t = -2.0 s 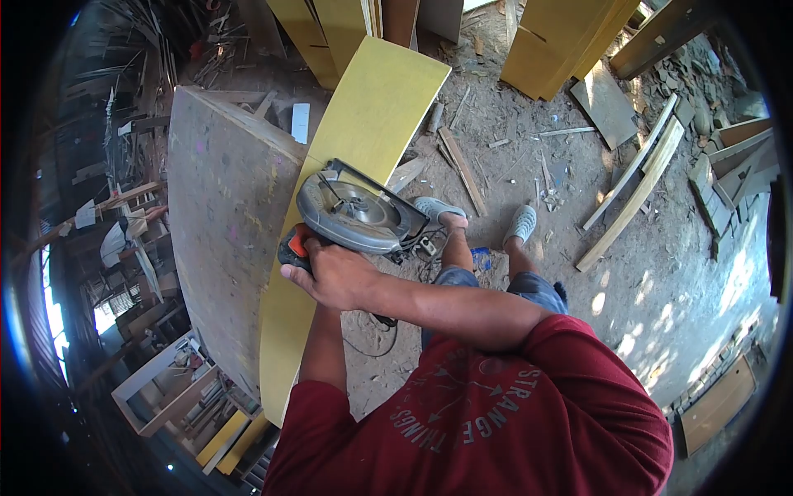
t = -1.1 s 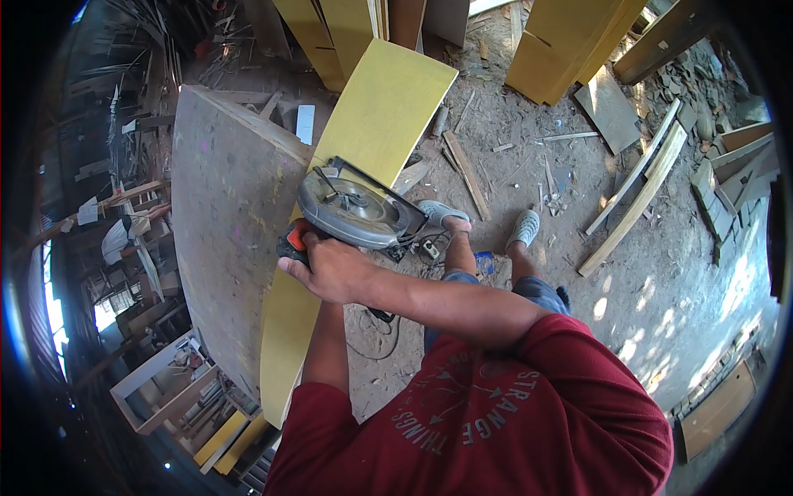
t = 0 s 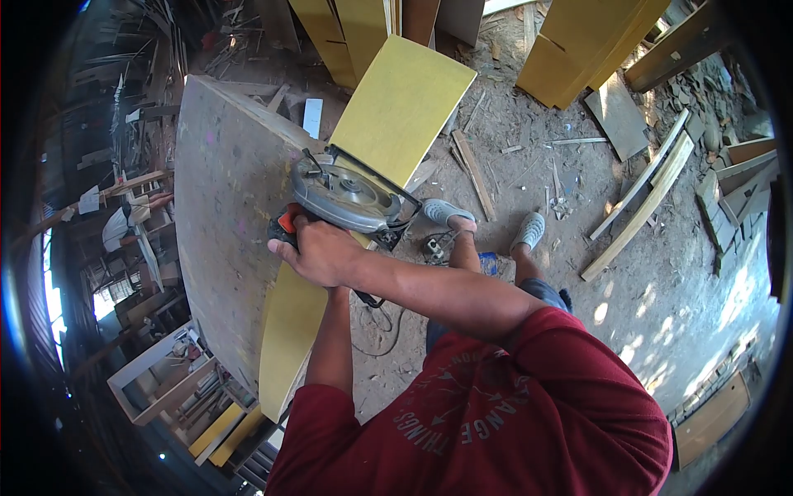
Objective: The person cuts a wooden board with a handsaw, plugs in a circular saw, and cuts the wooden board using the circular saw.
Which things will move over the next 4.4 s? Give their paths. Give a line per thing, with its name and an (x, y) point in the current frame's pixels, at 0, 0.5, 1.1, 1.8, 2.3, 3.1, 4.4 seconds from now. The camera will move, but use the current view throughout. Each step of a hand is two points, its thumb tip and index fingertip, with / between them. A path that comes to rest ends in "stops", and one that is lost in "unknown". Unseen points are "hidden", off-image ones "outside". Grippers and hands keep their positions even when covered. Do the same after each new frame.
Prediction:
circular saw with red body and silver guard: (341, 205) (333, 199) (323, 192) (308, 182) (297, 174) (263, 171) (255, 210)
left hand: (340, 246)/(310, 235) (341, 243)/(311, 234) (346, 247)/(316, 237) (343, 245)/(314, 237) (346, 250)/(311, 241) (326, 242)/(300, 233) (265, 239)/(205, 224)
right hand: (275, 244)/(302, 233) (267, 237)/(295, 226) (257, 225)/(285, 216) (244, 215)/(275, 207) (231, 219)/(266, 200) (241, 233)/(248, 195) (311, 261)/(294, 244)

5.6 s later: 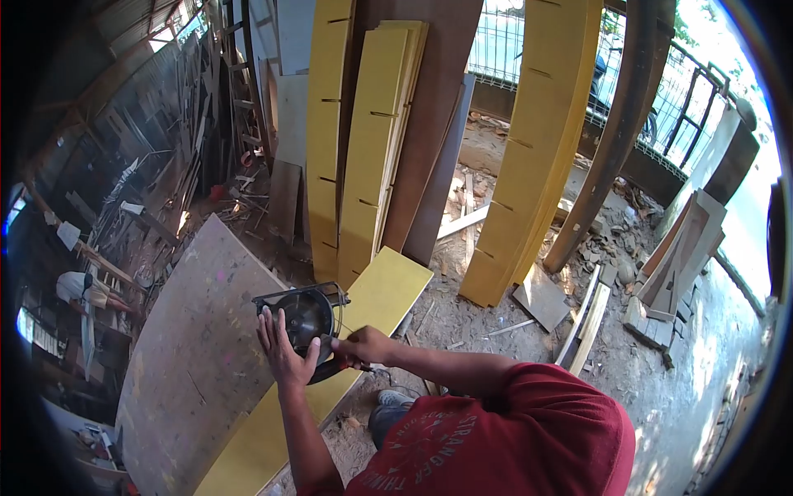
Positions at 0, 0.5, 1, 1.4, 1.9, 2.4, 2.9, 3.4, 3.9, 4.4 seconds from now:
circular saw with red body and silver guard: (305, 325) (303, 330) (303, 330) (304, 329) (303, 328) (301, 327) (299, 327) (304, 318) (392, 349) (393, 372)
left hand: (316, 341)/(280, 310) (314, 340)/(276, 311) (312, 335)/(275, 309) (311, 336)/(275, 309) (310, 336)/(276, 310) (308, 336)/(276, 310) (299, 340)/(269, 314) (301, 386)/(280, 374) (304, 386)/(281, 373) (308, 384)/(286, 373)
right hand: (335, 345)/(345, 350) (325, 345)/(337, 279) (328, 357)/(337, 284) (330, 352)/(341, 308) (337, 347)/(346, 341) (343, 335)/(338, 358) (327, 378)/(310, 363) (313, 360)/(296, 345) (394, 380)/(392, 359) (376, 392)/(379, 390)

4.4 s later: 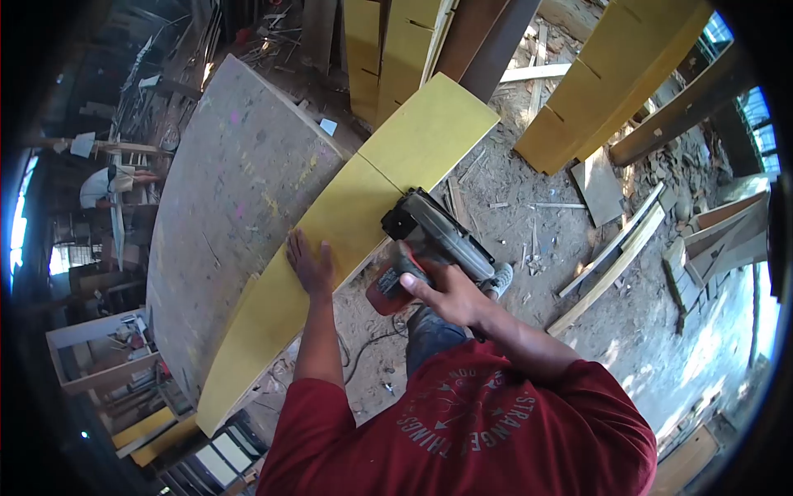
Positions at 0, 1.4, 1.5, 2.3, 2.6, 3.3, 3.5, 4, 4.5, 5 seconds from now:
circular saw with red body and silver guard: (432, 248) (436, 228) (435, 228) (435, 228) (436, 229) (429, 224) (428, 222) (420, 214) (411, 205) (403, 198)
right hand: (406, 279)/(410, 267) (388, 256)/(393, 257) (387, 255)/(393, 257) (390, 257)/(397, 253) (389, 258)/(395, 255) (380, 250)/(388, 253) (379, 246)/(388, 250) (369, 238)/(382, 246) (357, 228)/(372, 238) (348, 218)/(363, 229)

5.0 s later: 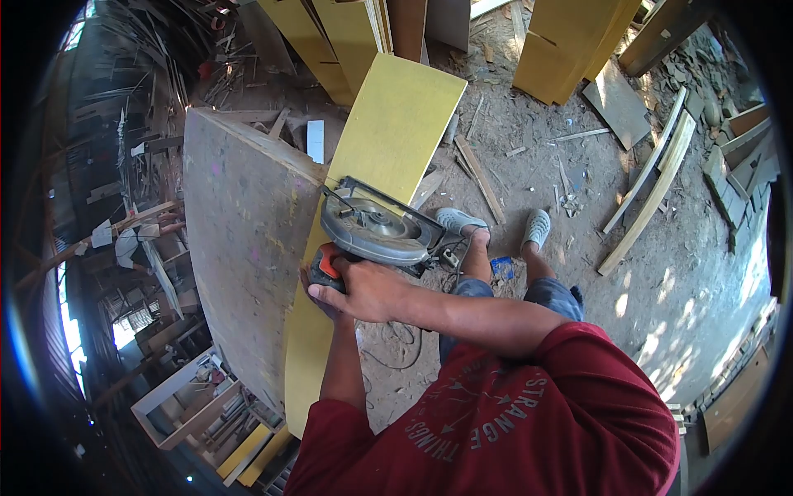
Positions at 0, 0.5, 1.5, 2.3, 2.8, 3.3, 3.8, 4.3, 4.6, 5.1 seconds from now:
circular saw with red body and silver guard: (372, 234) (360, 228) (333, 213) (310, 203) (271, 224) (265, 243) (267, 248) (410, 193) (455, 223) (477, 225)
left hand: (336, 268)/(313, 262) (335, 270)/(314, 265) (335, 269)/(315, 264) (334, 270)/(305, 266) (327, 274)/(297, 270) (320, 281)/(292, 275) (319, 286)/(292, 277) (354, 222)/(344, 206) (348, 199)/(341, 191) (343, 197)/(327, 186)
right hand: (314, 289)/(344, 276) (300, 278)/(331, 268) (275, 259)/(307, 254) (252, 240)/(283, 240) (249, 259)/(268, 231) (268, 259)/(268, 248) (281, 269)/(274, 243) (418, 216)/(422, 192) (451, 234)/(455, 215) (481, 245)/(481, 226)

